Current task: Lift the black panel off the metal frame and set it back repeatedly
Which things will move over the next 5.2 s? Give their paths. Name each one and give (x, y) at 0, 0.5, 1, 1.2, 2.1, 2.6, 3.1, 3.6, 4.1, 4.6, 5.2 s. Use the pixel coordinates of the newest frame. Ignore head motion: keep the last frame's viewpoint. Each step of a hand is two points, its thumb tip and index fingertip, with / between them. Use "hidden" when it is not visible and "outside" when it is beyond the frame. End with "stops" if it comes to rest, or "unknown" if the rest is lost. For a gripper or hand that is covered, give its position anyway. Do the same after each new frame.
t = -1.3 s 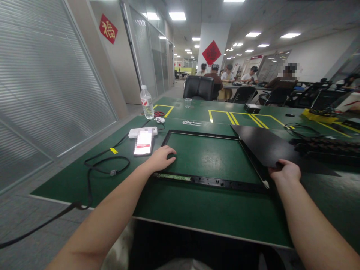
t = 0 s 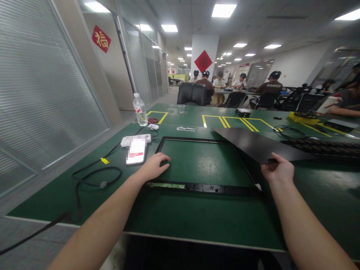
thin black rectangular panel: (263, 146) (242, 142) (219, 146) (215, 149) (193, 152) (192, 151) (200, 157) (196, 154) (194, 154) (198, 157) (200, 158)
left hand: (169, 165)/(171, 163) (163, 152)/(163, 149) (152, 141)/(162, 141) (153, 144)/(157, 141) (143, 143)/(145, 140) (144, 143)/(147, 138) (158, 155)/(163, 146) (153, 151)/(159, 144) (153, 150)/(157, 144) (158, 154)/(162, 147) (160, 155)/(163, 148)
right hand: (270, 155)/(274, 151) (279, 154)/(282, 150) (272, 155)/(268, 147) (266, 156)/(260, 149) (247, 160)/(242, 156) (250, 159)/(246, 154) (253, 159)/(252, 157) (250, 157)/(249, 156) (249, 157)/(247, 156) (249, 158)/(249, 157) (249, 158)/(249, 158)

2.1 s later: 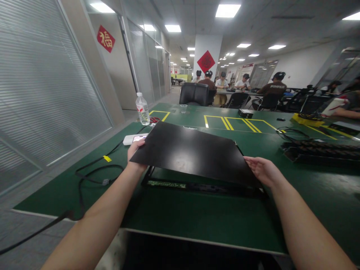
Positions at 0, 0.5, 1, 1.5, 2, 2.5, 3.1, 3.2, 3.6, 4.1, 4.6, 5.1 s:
thin black rectangular panel: (194, 151) (193, 151) (200, 157) (197, 153) (196, 153) (199, 157) stops
left hand: (145, 142)/(147, 139) (146, 142)/(149, 137) (160, 154)/(164, 146) (155, 150)/(160, 143) (154, 149)/(158, 143) (159, 153)/(163, 146) (161, 154)/(165, 147) (162, 154)/(165, 147) (162, 155)/(166, 148) stops
right hand: (249, 161)/(244, 156) (252, 160)/(247, 154) (255, 160)/(254, 158) (252, 158)/(251, 157) (251, 158)/(249, 157) (251, 159)/(250, 158) (250, 159)/(251, 159) (250, 159)/(251, 160) (247, 160)/(248, 161) (245, 163)/(246, 163) (246, 164)/(245, 164) (247, 165)/(247, 161)

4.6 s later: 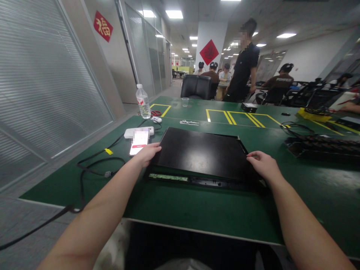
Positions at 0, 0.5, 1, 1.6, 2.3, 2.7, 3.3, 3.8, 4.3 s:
left hand: (165, 149)/(168, 143) (163, 150)/(169, 144) (163, 149)/(166, 142) (164, 149)/(165, 145) (162, 154)/(163, 153) (162, 155)/(163, 153) (162, 155)/(163, 153) (167, 156)/(165, 147) (174, 173)/(179, 166)

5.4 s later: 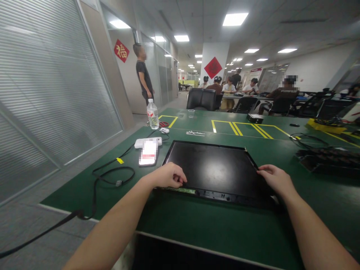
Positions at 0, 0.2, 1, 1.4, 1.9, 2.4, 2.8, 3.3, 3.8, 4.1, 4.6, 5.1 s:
left hand: (180, 185)/(186, 184) (180, 185)/(186, 184) (164, 161)/(164, 160) (162, 165)/(162, 165) (163, 163)/(163, 166) (165, 161)/(164, 162) (173, 157)/(173, 155) (170, 155)/(170, 154) (171, 156)/(174, 156) (174, 156)/(176, 156) (176, 155)/(171, 151) (177, 154)/(173, 149)
right hand: (260, 171)/(259, 171) (259, 171)/(259, 171) (262, 171)/(259, 170) (262, 173)/(262, 172) stops

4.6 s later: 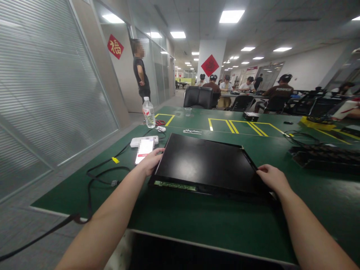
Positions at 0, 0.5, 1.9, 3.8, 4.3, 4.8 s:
thin black rectangular panel: (206, 161) (205, 160) (204, 158) (248, 141) (265, 145) (286, 149)
left hand: (172, 154)/(167, 149) (173, 152)/(169, 148) (168, 146)/(170, 143) unknown
right hand: (258, 171)/(257, 171) (258, 172)/(256, 172) (257, 172)/(255, 173) (281, 159)/(286, 157) unknown

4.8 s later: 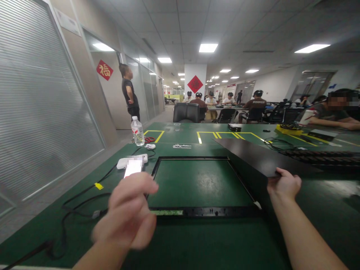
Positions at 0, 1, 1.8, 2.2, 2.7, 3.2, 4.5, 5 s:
thin black rectangular panel: (263, 157) (267, 161) (264, 159) (262, 159) (259, 163) (259, 163) hidden (202, 165)
left hand: (155, 211)/(157, 190) (164, 183)/(165, 176) (164, 183)/(165, 179) (163, 184)/(165, 180) (164, 183)/(165, 179) (164, 184)/(166, 180) (155, 164)/(157, 163) (153, 168)/(158, 162)
right hand: (274, 169)/(292, 173) (272, 170)/(288, 173) (266, 168)/(275, 169) (260, 168)/(270, 169) (261, 177)/(270, 178) (261, 176)/(271, 178) unknown

